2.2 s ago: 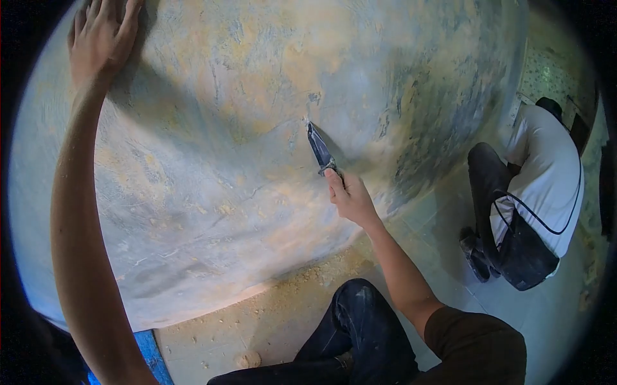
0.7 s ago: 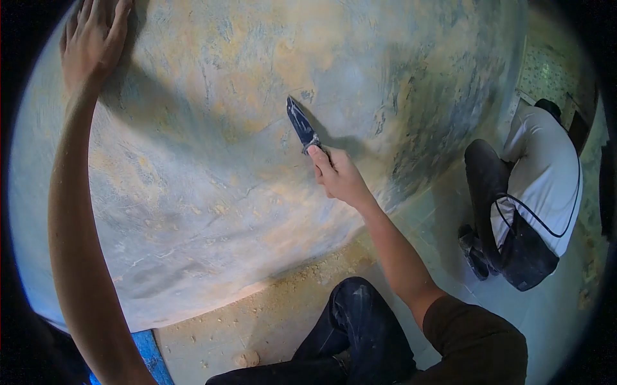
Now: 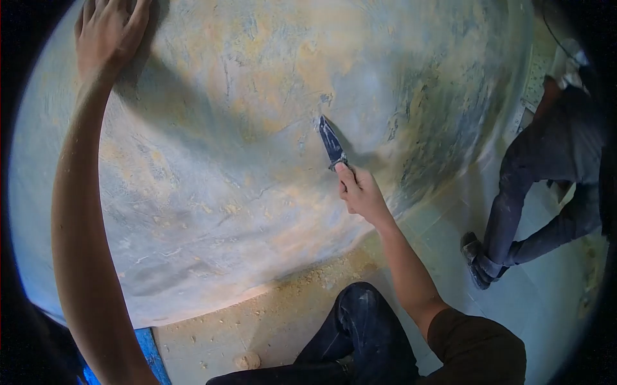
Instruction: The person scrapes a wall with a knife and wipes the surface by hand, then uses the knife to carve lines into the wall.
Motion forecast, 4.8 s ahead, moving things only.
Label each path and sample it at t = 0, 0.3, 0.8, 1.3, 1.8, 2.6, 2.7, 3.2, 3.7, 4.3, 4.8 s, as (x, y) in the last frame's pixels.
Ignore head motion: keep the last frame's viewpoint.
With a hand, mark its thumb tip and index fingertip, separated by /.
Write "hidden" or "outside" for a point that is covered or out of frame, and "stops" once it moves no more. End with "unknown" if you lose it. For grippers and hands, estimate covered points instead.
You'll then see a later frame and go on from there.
black folding knife: (337, 158) (328, 142) (339, 150) (337, 151) (334, 145) (340, 170) (339, 177) (334, 180) (330, 184) (329, 187) (343, 175)
right hand: (336, 164)/(342, 187) (332, 150)/(337, 177) (337, 154)/(345, 178) (335, 156)/(344, 180) (334, 153)/(339, 176) (339, 178)/(348, 199) (337, 183)/(346, 205) (331, 185)/(338, 208) (327, 188)/(334, 208) (327, 191)/(333, 215) (343, 180)/(341, 201)

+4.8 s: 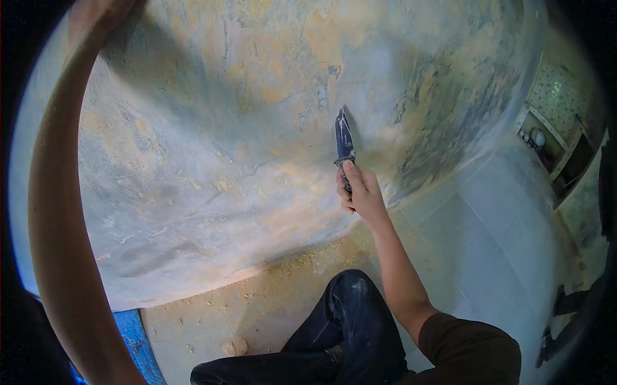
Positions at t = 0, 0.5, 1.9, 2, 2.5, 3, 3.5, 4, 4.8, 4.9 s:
black folding knife: (345, 155) (361, 132) (318, 155) (317, 151) (318, 146) (314, 136) (316, 157) (316, 137) (315, 141) (313, 134)
right hand: (346, 160)/(341, 183) (364, 135)/(358, 154) (321, 156)/(304, 177) (319, 152)/(301, 173) (324, 147)/(304, 171) (317, 138)/(296, 162) (318, 157)/(298, 180) (320, 138)/(297, 163) (317, 140)/(297, 166) (317, 132)/(295, 158)

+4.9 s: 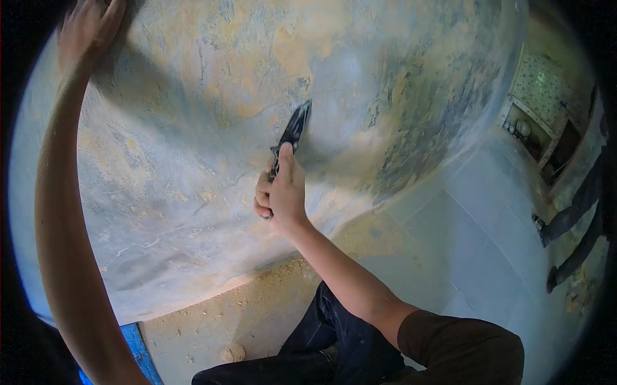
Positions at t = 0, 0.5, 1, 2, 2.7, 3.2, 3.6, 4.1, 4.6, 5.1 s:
black folding knife: (287, 143) (291, 144) (293, 141) (296, 119) (297, 136) (299, 128) (304, 124) (303, 123) (304, 116) (305, 112)
right hand: (290, 141)/(272, 167) (292, 142)/(274, 168) (295, 139)/(276, 164) (298, 120)/(279, 147) (297, 132)/(284, 161) (299, 123)/(287, 153) (304, 120)/(292, 150) (304, 122)/(293, 152) (304, 114)/(291, 145) (303, 112)/(295, 142)

